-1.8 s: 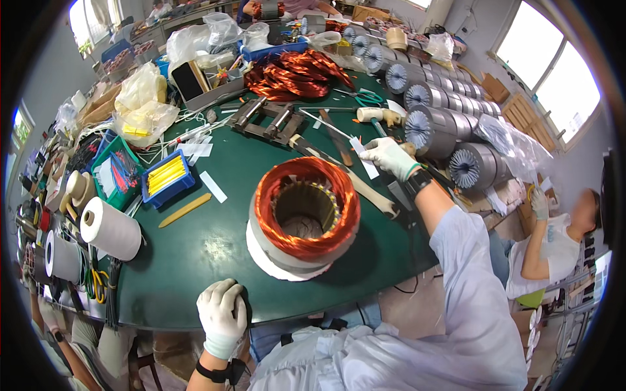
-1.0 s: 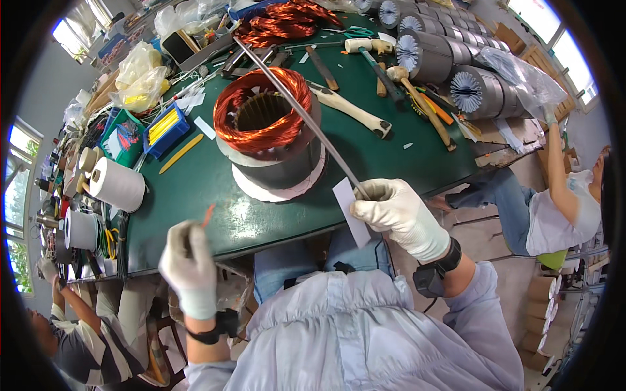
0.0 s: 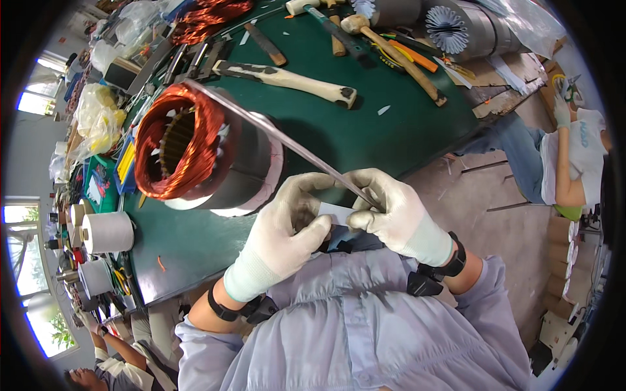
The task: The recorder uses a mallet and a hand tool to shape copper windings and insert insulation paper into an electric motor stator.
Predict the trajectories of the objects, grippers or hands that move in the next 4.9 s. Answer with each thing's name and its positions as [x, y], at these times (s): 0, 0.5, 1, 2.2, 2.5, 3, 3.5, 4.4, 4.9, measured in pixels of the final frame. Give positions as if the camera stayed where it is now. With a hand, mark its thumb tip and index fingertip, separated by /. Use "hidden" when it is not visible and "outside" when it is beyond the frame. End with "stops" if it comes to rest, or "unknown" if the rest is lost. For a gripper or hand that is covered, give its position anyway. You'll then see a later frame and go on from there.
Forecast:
stator with copper windings: [201, 149] [201, 149] [200, 142] [226, 153] [212, 169] [205, 151] [191, 144] [197, 136] [225, 159]
long thin metal tool: [284, 140] [285, 136] [318, 179] [300, 153] [340, 203] [291, 146] [364, 145] [275, 159] [280, 161]
small white insulation paper strip: [335, 214] [255, 221] [242, 163] [283, 167] stops
left hand: [325, 216]/[325, 189] [241, 239]/[241, 227] [221, 196]/[223, 179] [205, 104]/[215, 78] [206, 116]/[219, 92] [168, 109]/[174, 75] [212, 198]/[206, 189] [235, 199]/[226, 178] [196, 111]/[215, 83]
right hand: [348, 217]/[340, 187] [366, 209]/[354, 196] [429, 210]/[396, 188] [325, 176]/[323, 179] [342, 214]/[333, 208] [318, 163]/[312, 156] [398, 202]/[386, 188] [308, 186]/[296, 167] [312, 199]/[303, 191]

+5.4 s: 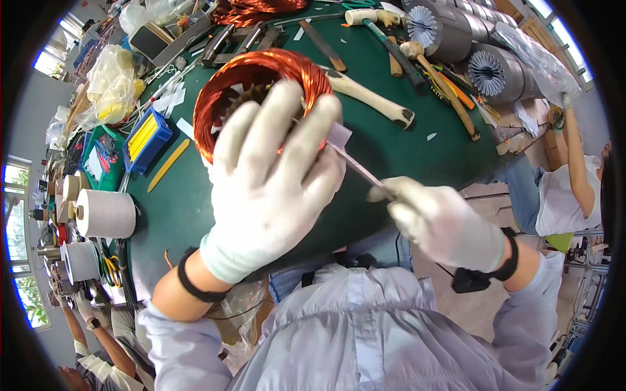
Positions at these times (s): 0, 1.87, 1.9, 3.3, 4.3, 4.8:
stator with copper windings: [264, 112] [295, 160] [293, 159] [268, 127] [277, 130] [288, 146]
long thin metal tool: [360, 169] [390, 178] [390, 177] [432, 189] [374, 175] [375, 178]
left hand: [312, 177]/[320, 165] [270, 94]/[283, 68] [270, 93]/[283, 67] [270, 193]/[284, 191] [327, 188]/[336, 176] [285, 91]/[315, 64]
right hand: [402, 209]/[387, 202] [414, 197]/[403, 183] [415, 195]/[404, 181] [469, 232]/[457, 219] [435, 215]/[393, 179] [416, 205]/[380, 175]

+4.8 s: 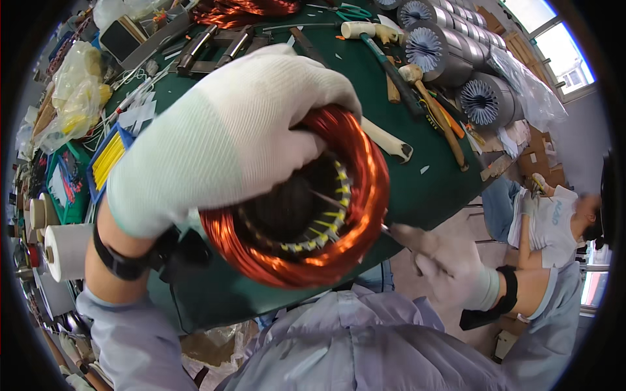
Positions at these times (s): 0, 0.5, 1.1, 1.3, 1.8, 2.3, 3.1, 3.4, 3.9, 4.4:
stator with copper windings: [298, 200] [289, 196] [279, 166] [278, 179] [283, 173] [280, 159] [306, 194] [296, 174] [283, 161] [278, 163]
long thin metal tool: [385, 230] [365, 228] [391, 244] [390, 260] [380, 237] [366, 204] [366, 196] [366, 194] [419, 222] [373, 237]
small white insulation paper strip: [362, 238] [362, 238] [362, 238] [362, 238] [354, 239] [375, 205] [375, 205] [375, 205] [375, 205] [326, 232]
left hand: [303, 137]/[343, 105] [274, 140]/[326, 106] [305, 255]/[328, 249] [246, 281]/[264, 271] [311, 254]/[321, 253] [344, 227]/[355, 229] [280, 131]/[315, 99] [273, 145]/[311, 91] [325, 231]/[341, 227] [276, 252]/[296, 240]
right hand: [422, 254]/[393, 230] [392, 250]/[373, 230] [439, 275]/[425, 255] [441, 288]/[426, 271] [453, 270]/[424, 250] [429, 247]/[392, 216] [376, 237]/[367, 229] [395, 232]/[384, 204] [455, 259]/[444, 236] [447, 275]/[416, 256]

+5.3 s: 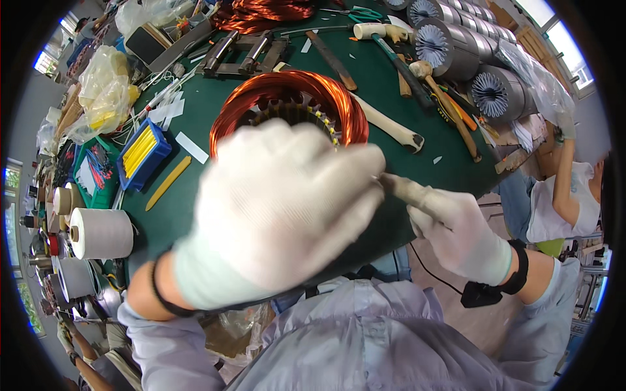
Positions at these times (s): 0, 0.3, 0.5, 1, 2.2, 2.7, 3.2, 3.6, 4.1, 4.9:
stator with copper windings: [290, 122] [311, 178] [313, 183] [340, 142] [281, 147] [274, 135] [300, 168] [290, 171] [269, 141] [279, 153]
long thin metal tool: [381, 180] [382, 182] [382, 184] [382, 187] [364, 214] [369, 157] [342, 144] [364, 180] [377, 177] [420, 90]
small white insulation paper strip: hidden hidden hidden [369, 157] [301, 207] [356, 162] [358, 168] [359, 173] hidden hidden
left hand: [334, 187]/[356, 158] [304, 115]/[336, 90] [302, 127]/[348, 104] [333, 172]/[351, 151] [265, 225]/[269, 213] [327, 200]/[330, 190] [270, 93]/[297, 60] [279, 113]/[309, 84] [331, 201]/[337, 187] [183, 142]/[158, 116]
right hand: [420, 213]/[388, 183] [414, 224]/[389, 207] [397, 248]/[384, 244] [408, 213]/[386, 181] [437, 256]/[410, 234] [431, 211]/[396, 182] [406, 205]/[381, 178] [396, 209]/[376, 184] [436, 208]/[424, 190] [428, 202]/[429, 163]

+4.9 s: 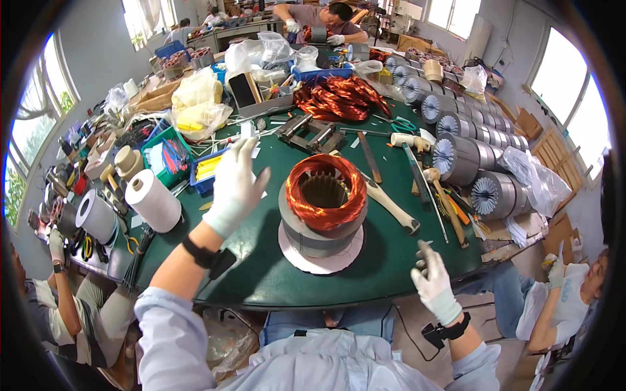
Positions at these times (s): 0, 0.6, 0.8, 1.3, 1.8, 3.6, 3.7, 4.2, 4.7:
stator with copper windings: [324, 205] [336, 214] [333, 211] [335, 226] [327, 216] stops
stack of white insulation papers: hidden hidden hidden hidden hidden [155, 107] [181, 121] [270, 178] [270, 171]
white insulation paper sheet: hidden hidden hidden hidden hidden hidden hidden [247, 163] [232, 172]
left hand: [267, 174]/[262, 149] [297, 207]/[304, 204] [295, 204]/[302, 202] [296, 207]/[302, 204] [240, 200]/[241, 182] [138, 106]/[139, 96] [164, 106]/[166, 96] [240, 160]/[234, 155] [220, 167]/[217, 166]
right hand: [417, 272]/[422, 242] [387, 224]/[382, 217] [371, 201]/[361, 192] [374, 219]/[361, 211] [396, 271]/[393, 255] [397, 283]/[394, 269] [395, 284]/[391, 271] [418, 288]/[414, 271] [380, 273]/[372, 258]

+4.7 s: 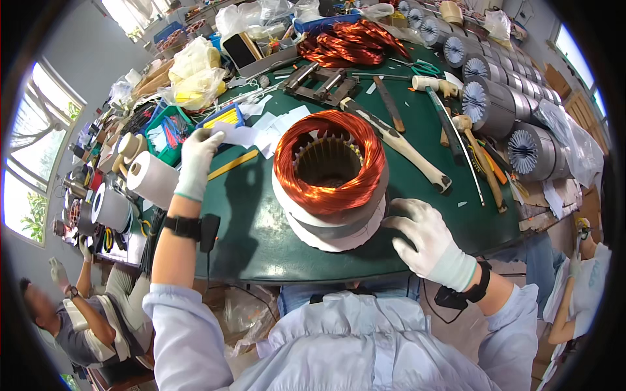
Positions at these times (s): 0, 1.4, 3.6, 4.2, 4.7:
white insulation paper sheet: [235, 135] [256, 139] [287, 119] [288, 118] [293, 113]
left hand: [220, 132]/[219, 131] [247, 133]/[248, 123] [278, 128]/[277, 124] [275, 124]/[276, 122] [272, 128]/[274, 127]
right hand: [404, 240]/[394, 222] [342, 120]/[327, 104] [339, 107]/[329, 104] [334, 106]/[322, 111] [332, 102]/[324, 103]

